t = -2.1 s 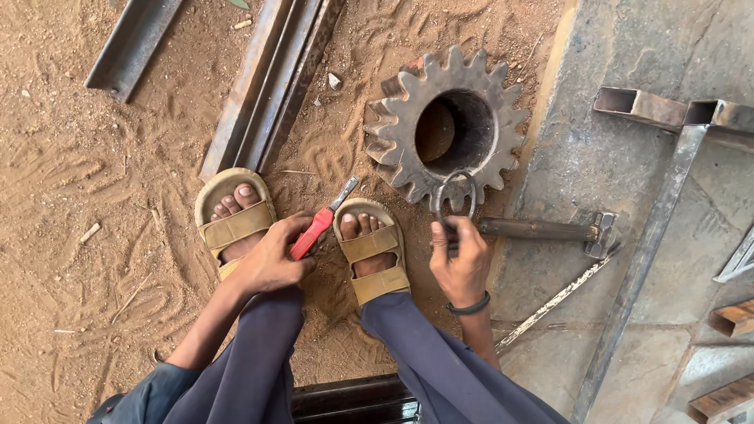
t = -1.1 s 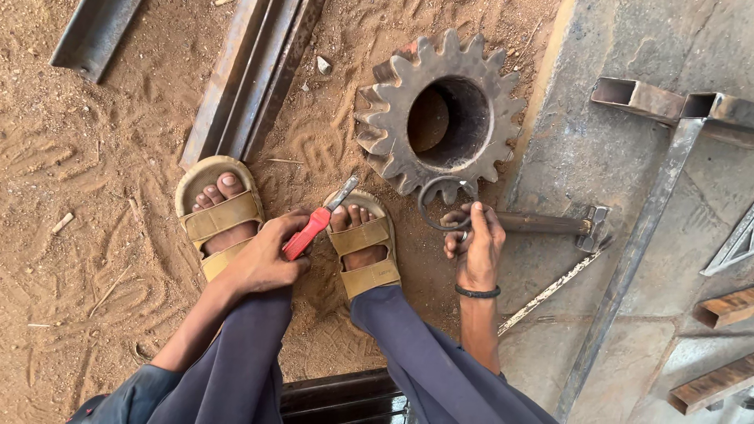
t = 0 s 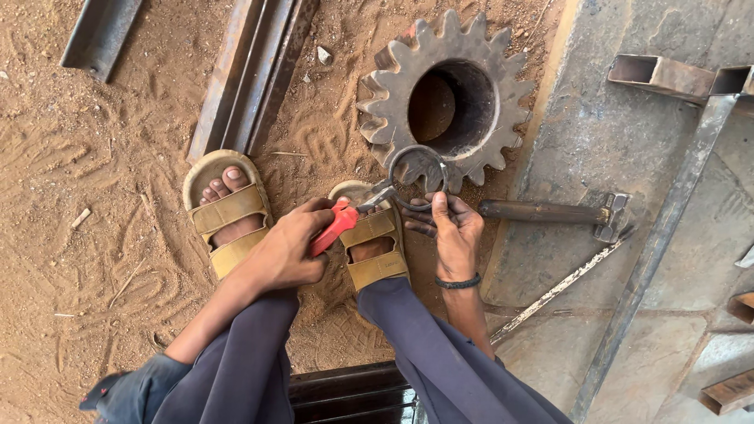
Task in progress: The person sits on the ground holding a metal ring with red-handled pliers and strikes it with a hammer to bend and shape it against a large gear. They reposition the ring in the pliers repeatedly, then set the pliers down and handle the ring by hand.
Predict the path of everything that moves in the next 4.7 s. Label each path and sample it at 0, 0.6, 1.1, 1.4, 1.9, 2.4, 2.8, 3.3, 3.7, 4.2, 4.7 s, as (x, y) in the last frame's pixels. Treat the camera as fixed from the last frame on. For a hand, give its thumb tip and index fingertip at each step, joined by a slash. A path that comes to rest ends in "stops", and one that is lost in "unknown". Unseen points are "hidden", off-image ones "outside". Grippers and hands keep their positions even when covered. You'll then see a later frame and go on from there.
metal ring: (417, 178) (417, 177) (418, 179) (415, 179) (415, 181) (410, 175) (412, 157) (418, 154) stops
red-handled pliers: (346, 217) (355, 218) (357, 217) (357, 219) (356, 221) (352, 212) (362, 198) (369, 209) (373, 218) (358, 222) (336, 204)
hammer: (560, 213) (560, 213) (560, 213) (560, 213) (566, 217) (573, 238) (556, 229) stops
white-flecked metal rod: (557, 289) (557, 289) (557, 289) (557, 289) (557, 289) (557, 289) (569, 291) (556, 309) (611, 289) (467, 152) (459, 151)
left hand: (320, 256)/(338, 220) (332, 252)/(340, 219) (338, 246)/(336, 214) (337, 250)/(337, 223) (343, 253)/(334, 206) (341, 245)/(332, 223) (349, 236)/(340, 211) (361, 249)/(347, 226) (369, 258)/(354, 234) (344, 266)/(343, 242) (334, 248)/(330, 223)
right hand: (439, 195)/(426, 199) (438, 194)/(424, 200) (445, 198)/(436, 203) (523, 198)/(505, 213) (557, 197)/(551, 208) (568, 211)/(559, 218) (555, 275)/(562, 297) (545, 309)/(536, 315) (591, 311)/(580, 311) (476, 213)/(473, 219) (439, 176)/(444, 189)

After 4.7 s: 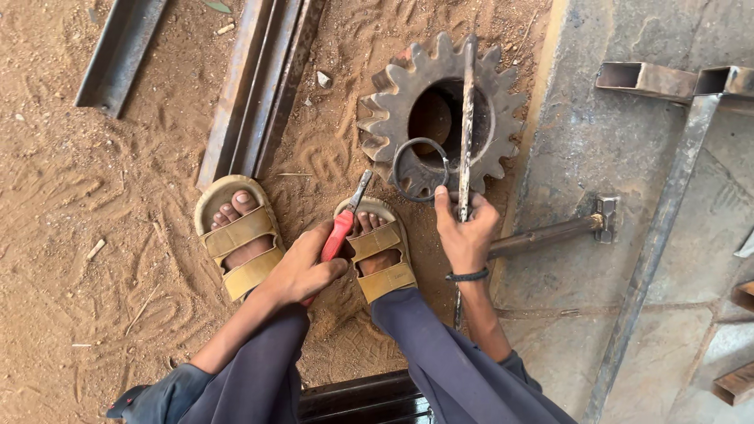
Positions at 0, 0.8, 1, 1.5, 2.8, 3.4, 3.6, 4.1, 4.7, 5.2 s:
metal ring: (421, 170) (399, 154) (399, 149) (398, 147) (394, 136) (391, 116) (389, 110) (391, 111) (393, 111) (399, 110)
red-handled pliers: (343, 221) (343, 219) (348, 218) (329, 198) (314, 159) stops
white-flecked metal rod: (464, 177) (411, 131) (410, 126) (374, 148) (305, 196) (414, 214) (387, 209) (390, 202) (374, 195) (354, 177)
left hand: (342, 264)/(338, 239) (344, 260)/(334, 241) (346, 261)/(335, 244) (338, 229)/(322, 218) (297, 198)/(283, 256) (370, 254)/(369, 276) (355, 249)/(350, 272) (362, 232)/(350, 255) (338, 222)/(328, 248) (313, 206)/(302, 220)
right hand: (441, 188)/(447, 200) (424, 136)/(431, 127) (417, 128)/(424, 115) (438, 172)/(448, 159) (409, 111)/(418, 107) (414, 106)/(408, 108) (410, 100)/(405, 102) (411, 101)/(408, 106) (410, 101)/(407, 108) (418, 100)/(416, 100)

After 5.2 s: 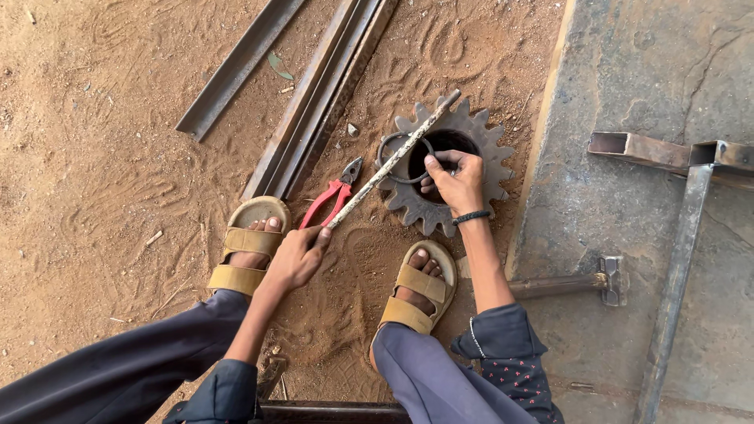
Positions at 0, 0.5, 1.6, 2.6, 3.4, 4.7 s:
hammer: (568, 284) (568, 284) (568, 284) (571, 299) (676, 257) (707, 272)
white-flecked metal rod: (357, 198) (358, 190) (370, 195) stops
left hand: (328, 230)/(318, 244) (321, 218)/(308, 241) (338, 234)/(331, 250) (336, 248)/(327, 256) (354, 243)/(336, 248) (359, 244)/(336, 257)
right hand: (424, 152)/(424, 154) (428, 154)/(430, 153) (432, 160)/(432, 162) (574, 281)/(563, 296) (746, 237)/(703, 229) outside/(746, 268)

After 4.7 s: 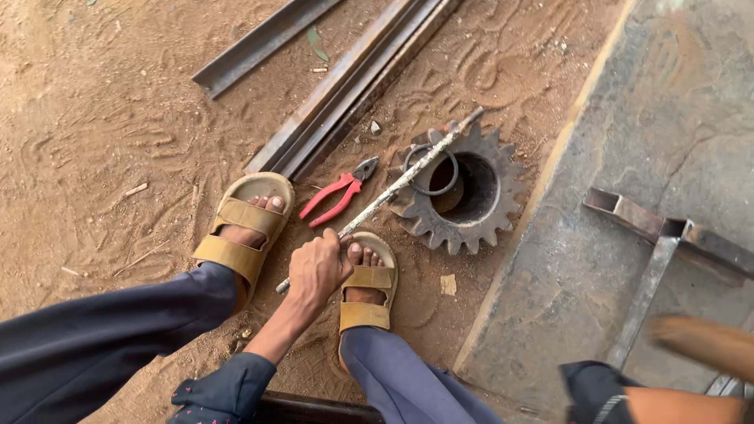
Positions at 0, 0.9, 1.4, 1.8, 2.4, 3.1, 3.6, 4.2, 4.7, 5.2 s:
metal ring: (431, 170) (431, 170) (457, 187) (478, 201) (513, 224) (516, 227) (536, 227) (547, 234) stops
hammer: (713, 345) (556, 309) (575, 303) (575, 303) (575, 303) (575, 303) (575, 303) (575, 303) (563, 322) (637, 341)
white-flecked metal rod: (381, 200) (336, 193) (345, 185) (343, 192) (364, 176) (427, 259) (418, 264) stops
left hand: (356, 244)/(329, 251) (315, 231)/(302, 250) (322, 223)/(309, 245) (324, 220)/(310, 246) (335, 219)/(319, 244) (383, 288)/(362, 304) (375, 288)/(354, 302) (370, 290)/(351, 300) (372, 293)/(354, 304) (374, 292)/(358, 302)
right hand: outside/(733, 345) (541, 303)/(545, 325) (488, 222)/(491, 217) (430, 210)/(438, 199) (522, 240)/(509, 241) (486, 261)/(475, 260) (486, 257)/(476, 256) (535, 297)/(540, 300) (539, 327)/(541, 341) (602, 380)/(566, 359)

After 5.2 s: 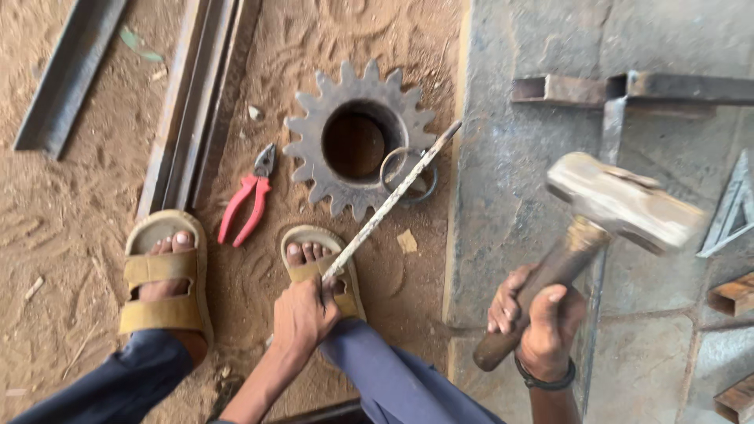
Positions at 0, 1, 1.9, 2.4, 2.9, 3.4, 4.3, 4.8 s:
metal ring: (409, 174) (409, 174) (409, 174) (409, 174) (409, 174) (419, 186) (389, 173) (392, 165)
hammer: (571, 253) (599, 360) (586, 266) (545, 247) (540, 261) stops
white-flecked metal rod: (364, 233) (368, 238) (348, 229) (350, 221) (347, 220) (347, 220) (334, 199) (350, 202)
left hand: (331, 279)/(320, 294) (334, 286)/(324, 297) (316, 279)/(305, 300) (315, 277)/(302, 301) (313, 274)/(300, 296) (314, 273)/(300, 298) (300, 258)/(289, 286) (307, 265)/(298, 288)
right hand: (565, 294)/(529, 280) (661, 319)/(607, 315) (574, 272)/(552, 289) (526, 259)/(538, 265) (393, 229)/(402, 226) (412, 227)/(420, 216) (439, 206)/(429, 211) (431, 209)/(420, 216)

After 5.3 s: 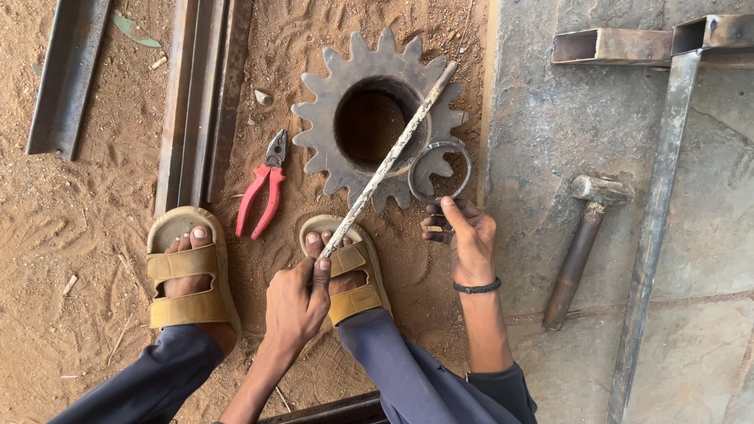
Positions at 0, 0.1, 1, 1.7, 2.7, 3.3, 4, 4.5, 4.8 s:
metal ring: (439, 172) (437, 173) (440, 191) (388, 193) (366, 190) (361, 198) hidden hidden hidden
white-flecked metal rod: (366, 193) (365, 194) (353, 121) (338, 121) stops
left hand: (326, 259)/(315, 284) (325, 257)/(314, 282) (337, 184)/(316, 203) (411, 256)/(416, 229) (376, 227)/(376, 225) (371, 226)/(369, 225) (389, 369)/(364, 340) outside outside
right hand: (450, 199)/(440, 200) (453, 196)/(441, 199) (458, 198)/(447, 204) (437, 203)/(432, 202) (431, 217)/(431, 223) (420, 207)/(422, 224) (467, 282)/(441, 283) unknown

